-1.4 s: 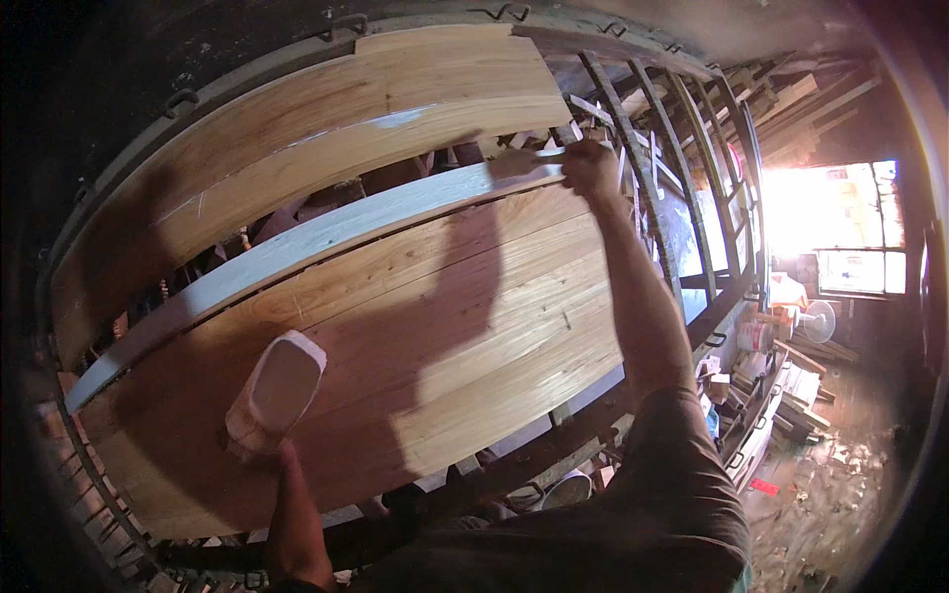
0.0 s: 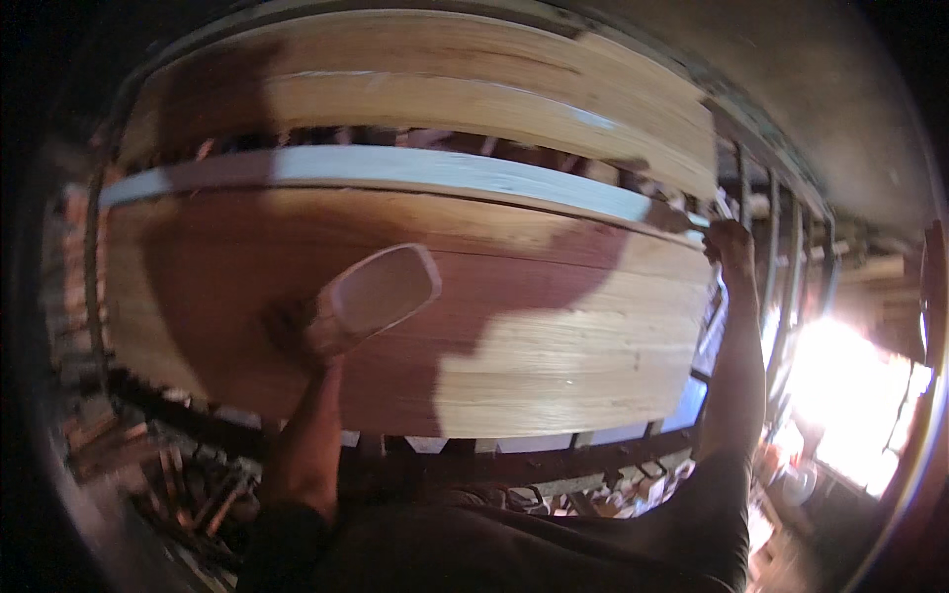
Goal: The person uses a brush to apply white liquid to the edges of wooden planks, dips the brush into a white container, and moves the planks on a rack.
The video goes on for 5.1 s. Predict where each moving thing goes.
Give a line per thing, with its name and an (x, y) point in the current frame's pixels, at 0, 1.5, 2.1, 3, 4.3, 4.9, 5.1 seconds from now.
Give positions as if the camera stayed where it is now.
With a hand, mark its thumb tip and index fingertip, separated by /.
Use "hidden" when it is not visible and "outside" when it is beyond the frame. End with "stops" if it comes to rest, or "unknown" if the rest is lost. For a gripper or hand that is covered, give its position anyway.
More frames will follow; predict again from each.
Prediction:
small paintbrush: (682, 222) (468, 143) (355, 111) (366, 252) hidden hidden hidden
wide pale wooden plank: (378, 169) (378, 169) (378, 169) (378, 169) (497, 171) (477, 160) (469, 153)
right hand: (711, 227)/(710, 232) (447, 139)/(457, 141) (313, 126)/(319, 130) (654, 325)/(661, 312) (706, 227)/(705, 228) (706, 226)/(707, 218) (717, 219)/(707, 225)

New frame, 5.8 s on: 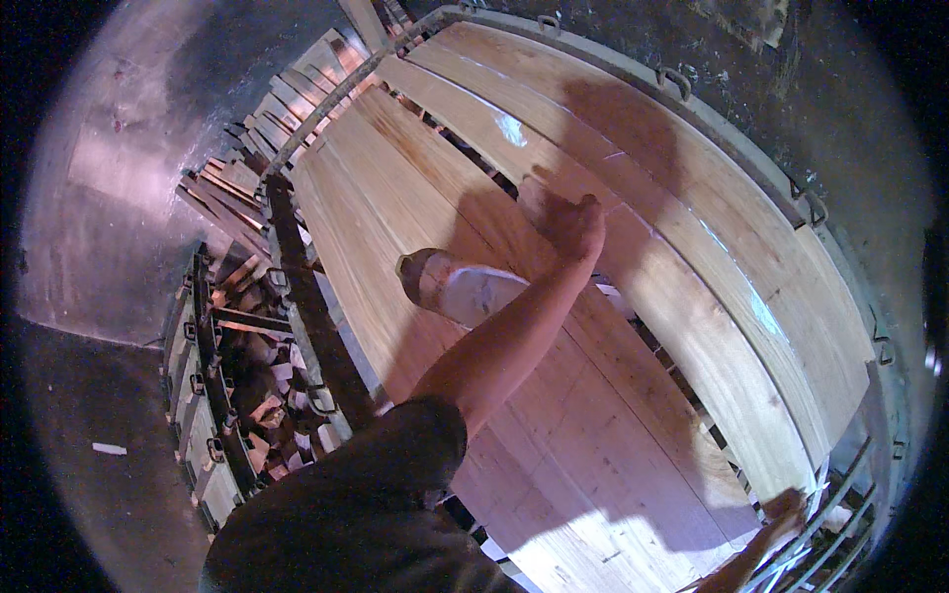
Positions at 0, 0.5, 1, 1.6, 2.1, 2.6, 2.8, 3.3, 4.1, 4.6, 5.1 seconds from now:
white cut-open plastic container: (460, 289) (460, 289) (460, 289) (460, 289) (460, 289) (460, 289) (460, 289) (489, 293) (433, 307) (421, 317) (443, 309)
small paintbrush: hidden hidden hidden hidden hidden hidden hidden (490, 323) (439, 323) (415, 330) (408, 332)
wide pale wooden plank: (649, 274) (641, 302) (641, 303) (642, 286) (640, 295) (646, 289) (624, 228) stops
narrow knotty wooden plank: (611, 329) (611, 329) (611, 329) (611, 329) (611, 329) (611, 329) (611, 329) (589, 255) (611, 295) (596, 285) (597, 261)
left hand: (589, 200)/(551, 179) (599, 221)/(577, 192) (548, 155)/(549, 157) (580, 223)/(582, 204) (570, 216)/(580, 198) (651, 297)/(634, 241) (562, 395)/(526, 331) (451, 314)/(424, 241) (404, 327)/(385, 271) (388, 342)/(365, 296) (391, 340)/(374, 297)
right hand: (805, 489)/(798, 489) (776, 509)/(772, 513) (780, 500)/(774, 503) (787, 496)/(779, 499) (784, 498)/(781, 499) (786, 484)/(791, 490) (745, 483)/(764, 480) (675, 411)/(693, 376) (683, 401)/(700, 365) (671, 432)/(706, 395) (666, 412)/(692, 372)

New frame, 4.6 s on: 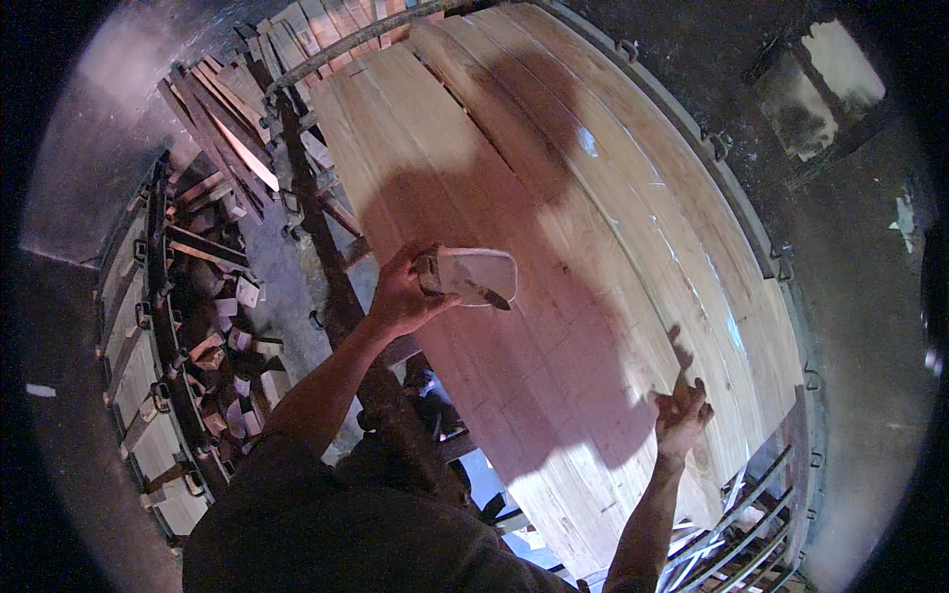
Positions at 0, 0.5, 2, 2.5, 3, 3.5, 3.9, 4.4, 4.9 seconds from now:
white cut-open plastic container: (467, 277) (484, 272) (481, 331) (481, 331) (481, 331) (481, 331) (481, 331) (491, 300) (450, 265)
small paintbrush: (486, 292) (477, 293) hidden hidden hidden (481, 290) (481, 290) (480, 292) (423, 253)
narrow knotty wooden plank: (609, 279) (604, 259) (584, 228) stops
left hand: (457, 300)/(438, 248) (457, 298)/(440, 250) (397, 114)/(398, 104) (395, 113)/(393, 101) (391, 110)/(391, 101) (398, 114)/(396, 99) (394, 238)/(436, 192) (442, 312)/(452, 250) (393, 255)/(418, 207)
right hand: (666, 403)/(699, 378) (656, 389)/(680, 362) (587, 139)/(588, 151) (585, 125)/(584, 134) (545, 90)/(560, 93) (392, 107)/(417, 84) (398, 329)/(433, 338) (391, 358)/(421, 356) (430, 310)/(462, 297)

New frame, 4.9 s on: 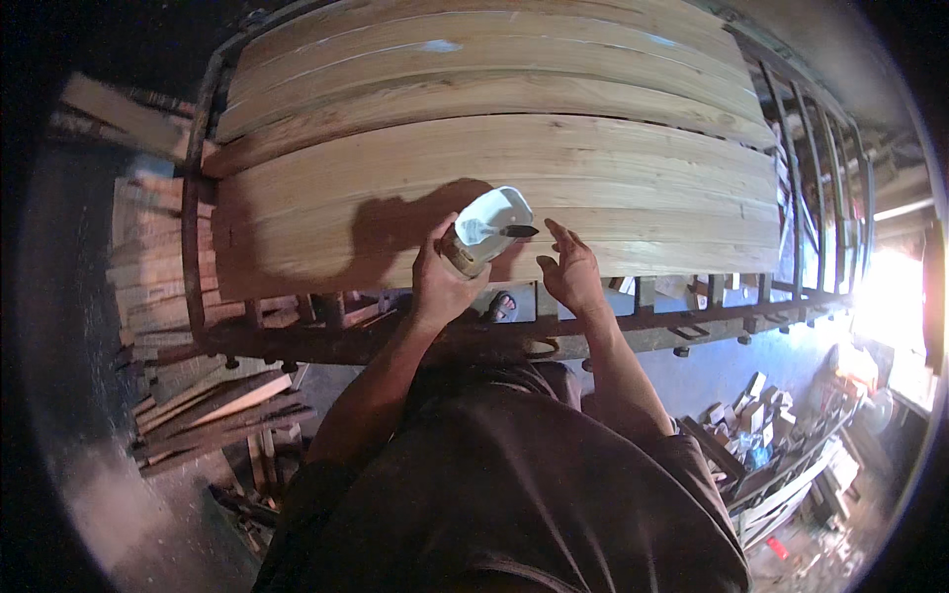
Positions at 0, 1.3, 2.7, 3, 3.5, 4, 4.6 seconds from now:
white cut-open plastic container: (486, 230) (349, 190) (244, 194) (250, 226) (266, 243) (285, 232) (277, 229)
small paintbrush: (507, 231) (361, 182) (404, 95) (496, 91) (505, 96) (308, 118) (253, 141)
left hand: (489, 263)/(455, 218) (305, 224)/(277, 189) (229, 216)/(214, 205) (236, 245)/(221, 241) (263, 269)/(249, 259) (281, 253)/(255, 241) (296, 256)/(267, 242)
right hand: (547, 257)/(550, 222) (372, 170)/(371, 180) (413, 76)/(417, 85) (514, 76)/(515, 82) (525, 82)/(523, 87) (305, 103)/(311, 109) (258, 127)/(268, 127)

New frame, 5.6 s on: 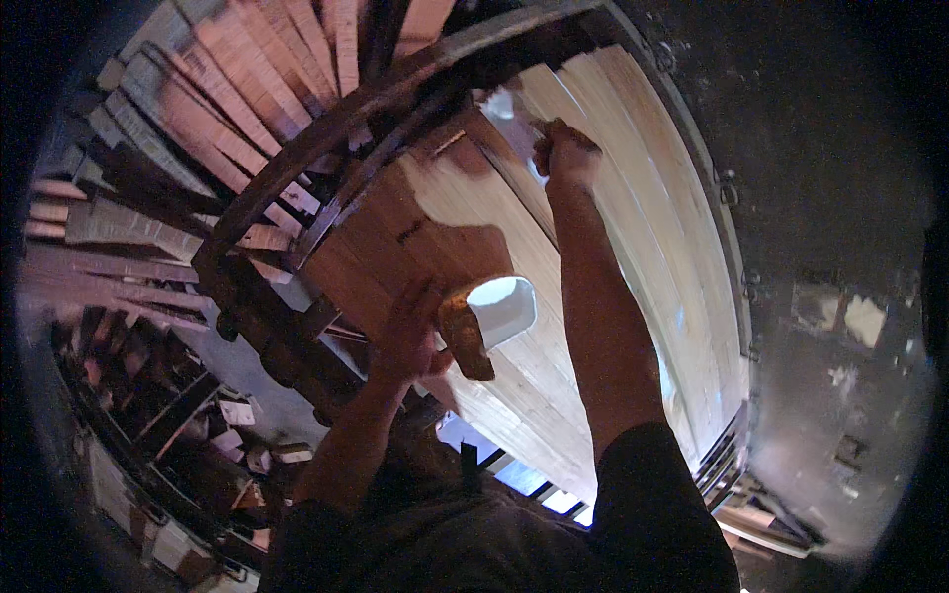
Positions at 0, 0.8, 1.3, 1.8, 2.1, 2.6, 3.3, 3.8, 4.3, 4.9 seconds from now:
white cut-open plastic container: (488, 320) (517, 336) (621, 450) (660, 452) (671, 425) (637, 415) (566, 408) (562, 415) (566, 419) (582, 422)
small paintbrush: (519, 116) (655, 409) (628, 458) (675, 455) (699, 427) (687, 429) (689, 456) (697, 468) (692, 462) (682, 433)
left hand: (455, 349)/(445, 288) (501, 379)/(509, 334) (604, 467)/(626, 448) (644, 472)/(660, 452) (655, 448)/(668, 428) (627, 442)/(633, 419) (562, 441)/(551, 420) (564, 441)/(545, 426) (562, 453)/(547, 429) (578, 451)/(568, 426)
right hand: (553, 125)/(544, 135) (666, 439)/(663, 429) (635, 461)/(631, 459) (682, 463)/(678, 464) (702, 441)/(700, 439) (692, 440)/(690, 437) (681, 467)/(685, 462) (698, 479)/(697, 476) (692, 472)/(692, 469) (686, 438)/(685, 436)

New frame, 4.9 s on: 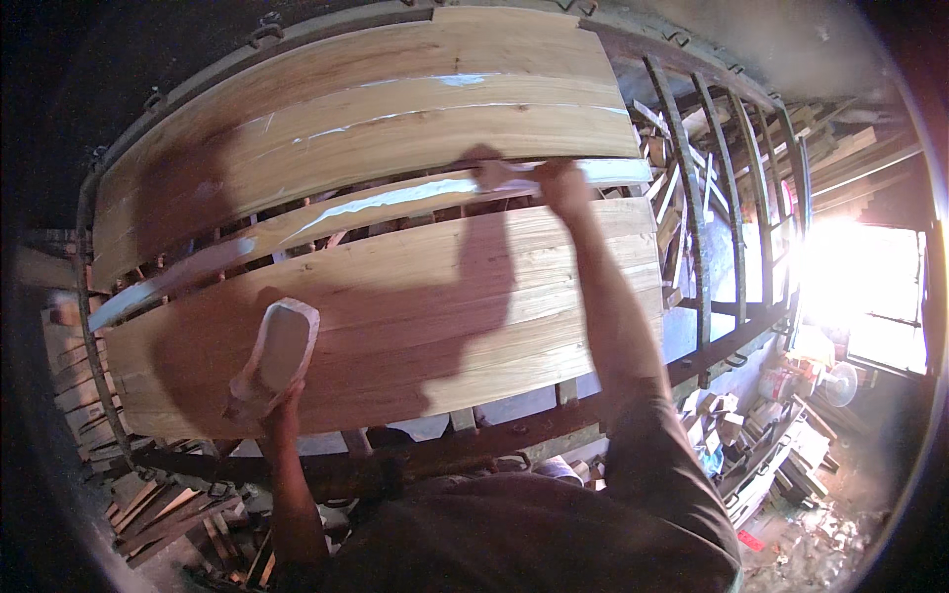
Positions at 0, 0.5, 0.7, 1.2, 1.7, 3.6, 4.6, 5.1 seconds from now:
white cut-open plastic container: (276, 356) (291, 364) (282, 368) (262, 378) (264, 373) (287, 352) (279, 362) (283, 364)
small paintbrush: (512, 176) (442, 183) (608, 164) (552, 187) (620, 173) (603, 184) (614, 175) (674, 181)
left hand: (296, 386)/(265, 374) (309, 390)/(293, 383) (305, 394)/(298, 386) (281, 406)/(270, 391) (289, 408)/(271, 392) (296, 388)/(273, 372) (293, 399)/(261, 375) (297, 396)/(267, 379)
right hand: (526, 173)/(530, 170) (479, 191)/(472, 184) (637, 171)/(631, 167) (593, 206)/(581, 197) (634, 189)/(634, 183) (616, 202)/(613, 200) (631, 198)/(626, 187) (690, 194)/(690, 194)

